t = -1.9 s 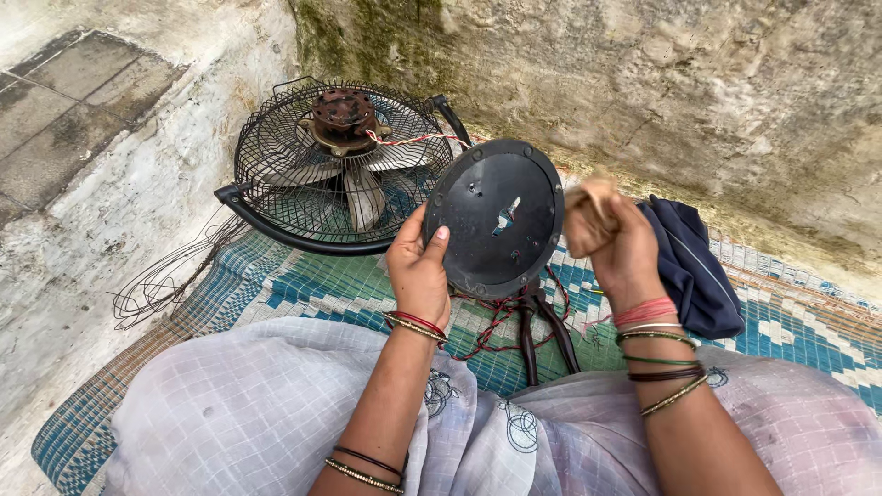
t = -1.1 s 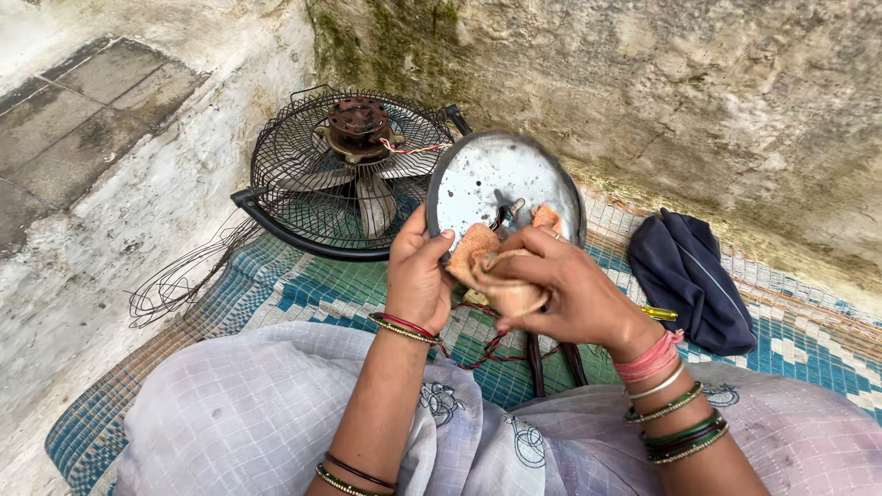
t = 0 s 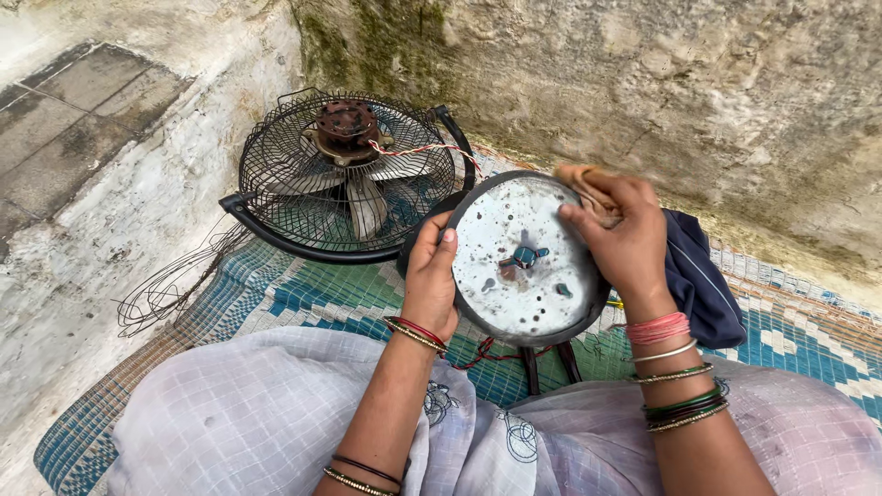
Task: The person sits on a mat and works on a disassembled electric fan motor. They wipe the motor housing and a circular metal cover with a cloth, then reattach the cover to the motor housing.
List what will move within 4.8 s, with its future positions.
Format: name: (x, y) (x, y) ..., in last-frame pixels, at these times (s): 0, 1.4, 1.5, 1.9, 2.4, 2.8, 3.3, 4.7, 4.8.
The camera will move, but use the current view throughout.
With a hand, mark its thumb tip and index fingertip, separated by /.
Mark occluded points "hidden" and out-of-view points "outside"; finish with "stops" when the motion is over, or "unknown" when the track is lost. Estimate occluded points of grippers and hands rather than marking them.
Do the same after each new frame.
round metal cover plate: (525, 258) (601, 223) (585, 253) (598, 278) stops
black rubber rim ring: (525, 258) (462, 254) (474, 269) (478, 289) (496, 310) (506, 301) (514, 298) (501, 286) (499, 287)
tan wiping cloth: (590, 190) (620, 267) (606, 282) (477, 227) (491, 220) (489, 227) (503, 244) (553, 305) (555, 310)
left hand: (452, 229)/(462, 215) (424, 221)/(436, 226) (426, 222)/(438, 227) (452, 230)/(465, 244) (474, 239)/(487, 249) (479, 234)/(484, 246) (494, 252)/(484, 262) (466, 235)/(467, 251) (458, 235)/(459, 254)
right hand: (571, 211)/(593, 181) (667, 232)/(658, 216) (657, 243)/(650, 235) (504, 257)/(491, 239) (512, 244)/(494, 230) (503, 259)/(504, 233) (511, 263)/(505, 252) (545, 257)/(550, 255) (548, 255)/(552, 252)

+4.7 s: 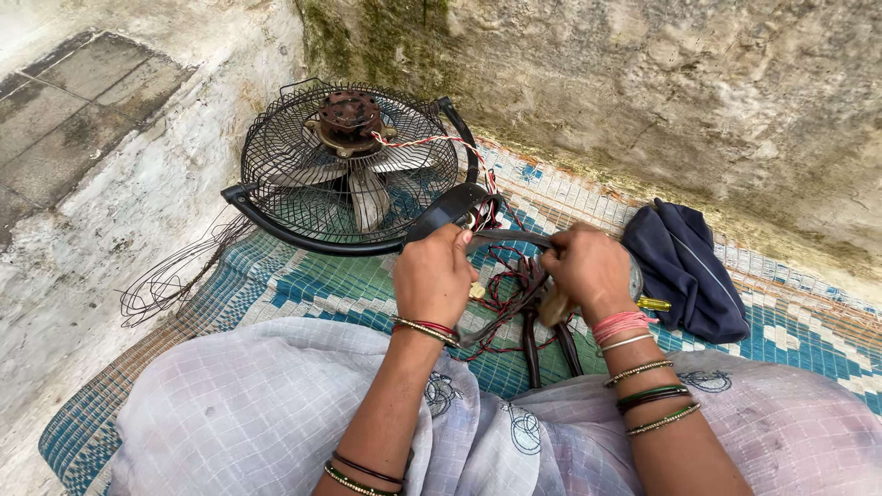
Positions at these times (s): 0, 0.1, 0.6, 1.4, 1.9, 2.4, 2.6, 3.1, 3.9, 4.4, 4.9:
black rubber rim ring: (503, 282) (501, 283) (517, 278) (538, 298) (526, 298) (508, 308) (515, 278) (505, 286) (497, 294) (516, 282) (516, 281)
tan wiping cloth: (555, 302) (558, 307) (566, 302) (573, 293) (563, 284) (544, 224) (579, 266) (524, 255) (561, 230) (540, 237) (489, 230)
left hand: (468, 230)/(469, 246) (460, 231)/(462, 249) (487, 258)/(471, 223) (493, 276)/(489, 265) (499, 263)/(491, 252) (478, 254)/(477, 253) (461, 233)/(460, 235) (475, 238)/(473, 243) (486, 243)/(483, 252) (477, 235)/(476, 234) (482, 231)/(481, 230)
right hand: (547, 253)/(552, 252) (550, 251)/(554, 248) (553, 246)/(560, 249) (561, 250)/(567, 252) (553, 249)/(560, 246) (491, 264)/(479, 237) (591, 232)/(590, 228) (543, 251)/(546, 229) (500, 259)/(480, 230) (495, 251)/(477, 217) (511, 253)/(493, 224)

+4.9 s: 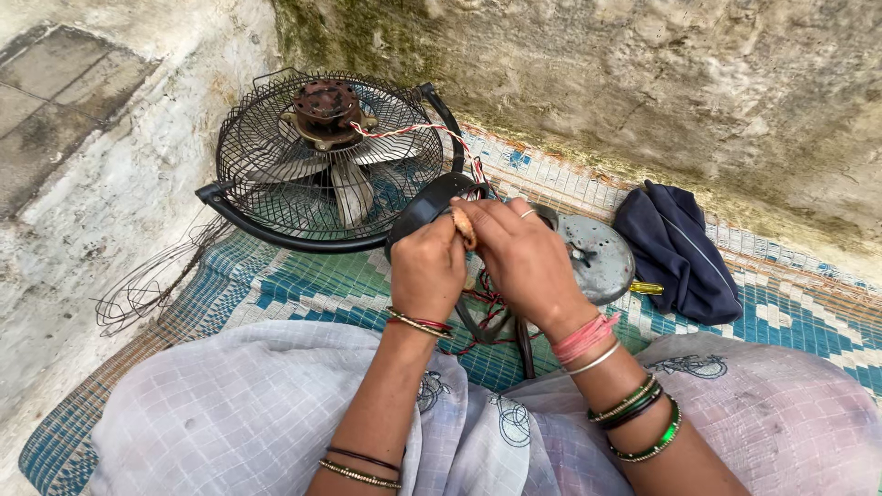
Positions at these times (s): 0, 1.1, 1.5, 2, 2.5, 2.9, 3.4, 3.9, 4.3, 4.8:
round metal cover plate: (587, 258) (577, 235) (532, 215) (502, 258) (507, 280) (509, 284) (508, 293) (505, 270) (501, 266) (495, 261)
black rubber rim ring: (502, 276) (456, 236) (452, 238) (493, 250) (476, 260) (476, 261) (476, 272) (478, 267) (487, 265) (487, 260)
tan wiping cloth: (466, 227) (568, 348) stops
left hand: (465, 226)/(464, 224) (400, 213)/(402, 209) (397, 211)/(396, 208) (416, 210)/(413, 209) (432, 213)/(428, 209) (434, 209)/(430, 206) (446, 216)/(440, 216) (440, 219)/(438, 216) (441, 222)/(434, 205) (434, 235)/(435, 218)
right hand: (495, 247)/(475, 217) (612, 242)/(617, 242) (591, 214)/(580, 199) (557, 235)/(543, 224) (550, 246)/(532, 238) (544, 248)/(525, 238) (539, 254)/(522, 246) (545, 240)/(528, 228) (544, 237)/(529, 222) (539, 234)/(526, 213)

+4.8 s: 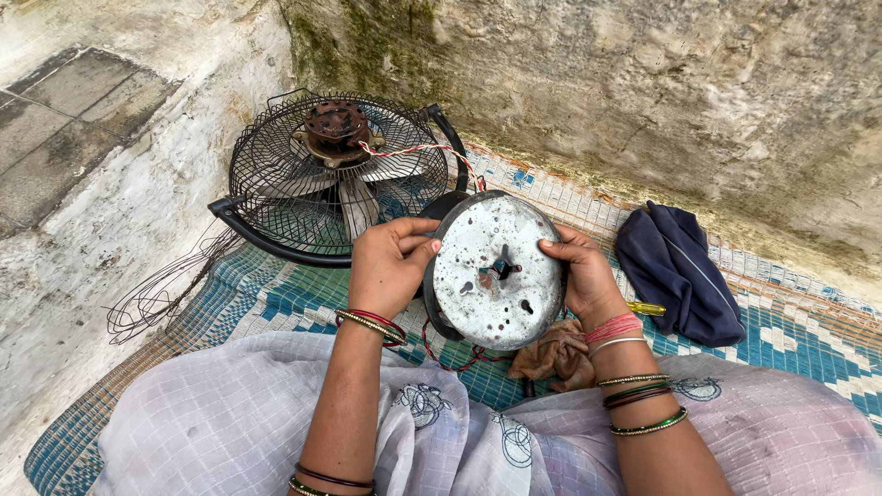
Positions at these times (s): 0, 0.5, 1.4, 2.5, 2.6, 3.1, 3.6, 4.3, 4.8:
round metal cover plate: (498, 271) (491, 273) (480, 289) (466, 285) (466, 286) (466, 291) (464, 289) (459, 283) (459, 277)
black rubber rim ring: (491, 270) (488, 272) (480, 288) (466, 284) (466, 284) (466, 289) (464, 286) (459, 281) (460, 274)
left hand: (438, 244)/(439, 228) (437, 247)/(431, 235) (441, 246)/(442, 234) (430, 239)/(430, 225) (430, 239)/(430, 226) (428, 240)/(428, 226) (434, 240)/(434, 226) (428, 230)/(427, 215) (429, 227)/(425, 212)
right hand: (543, 245)/(531, 224) (535, 246)/(522, 226) (549, 227)/(546, 219) (535, 250)/(535, 233) (536, 250)/(535, 232) (538, 251)/(538, 238) (531, 264)/(537, 244) (534, 259)/(538, 242) (526, 257)/(530, 238)

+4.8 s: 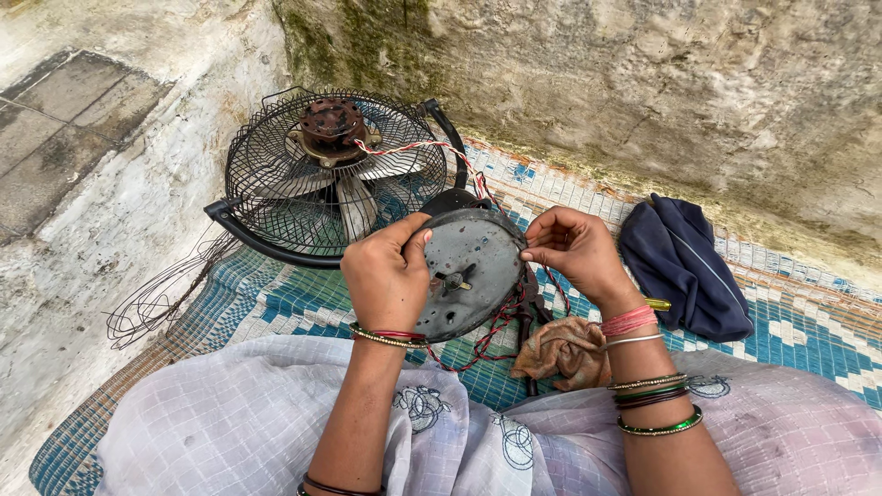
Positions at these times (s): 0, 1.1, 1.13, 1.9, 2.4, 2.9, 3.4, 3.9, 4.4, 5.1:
round metal cover plate: (459, 278) (499, 259) (507, 258) (501, 285) (495, 283) (489, 275) (498, 260) (490, 308) stops
black rubber rim ring: (459, 276) (499, 258) (507, 257) (501, 282) (495, 280) (489, 274) (498, 260) (490, 307) stops
left hand: (426, 229)/(421, 214) (438, 247)/(436, 238) (442, 250)/(441, 244) (466, 236)/(464, 223) (460, 236)/(455, 224) (436, 227)/(428, 220) (437, 231)/(435, 223) (473, 261)/(473, 236) (472, 260)/(470, 232) (476, 266)/(478, 241)
right hand: (526, 256)/(531, 237) (554, 219)/(558, 204) (558, 217)/(561, 200) (555, 223)/(557, 196) (536, 239)/(537, 210) (532, 239)/(532, 206) (560, 228)/(556, 206) (536, 244)/(526, 237) (538, 234)/(525, 229) (541, 233)/(528, 235)

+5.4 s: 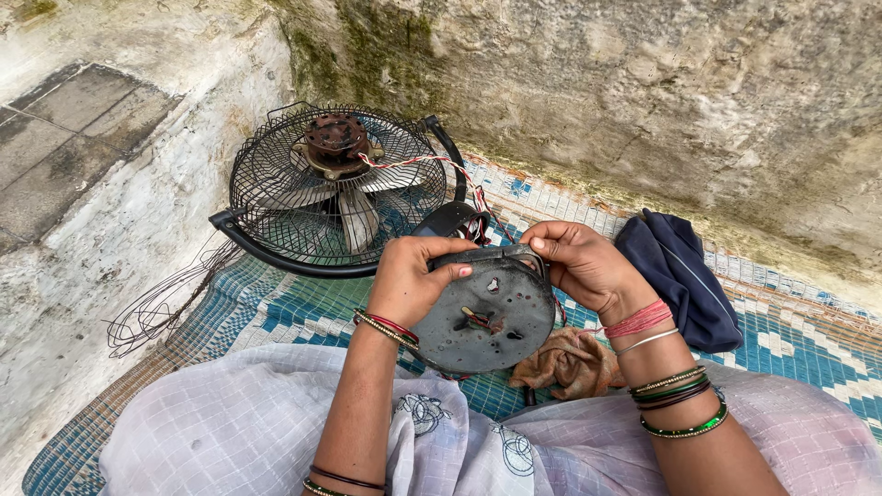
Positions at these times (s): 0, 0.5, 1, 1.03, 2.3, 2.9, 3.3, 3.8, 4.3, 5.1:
round metal cover plate: (481, 311) (472, 309) (468, 304) (466, 304) (465, 302) (475, 297) (474, 296) (475, 293) (500, 302) (499, 305)
black rubber rim ring: (481, 310) (472, 308) (468, 303) (466, 303) (465, 301) (475, 295) (474, 294) (475, 292) (500, 302) (499, 304)
left hand: (471, 273)/(474, 249) (466, 273)/(467, 248) (457, 264)/(456, 240) (457, 263)/(456, 239) (444, 254)/(438, 234) (446, 249)/(439, 229) (443, 248)/(436, 228) (442, 247)/(433, 227) (458, 264)/(459, 256) (484, 264)/(483, 255)
right hand: (535, 240)/(523, 242) (532, 241)/(519, 242) (516, 250)/(510, 240) (515, 255)/(509, 241) (516, 256)/(517, 242) (533, 243)/(530, 237) (535, 251)/(530, 239) (538, 257)/(530, 244) (534, 262)/(525, 239) (516, 251)/(509, 235)

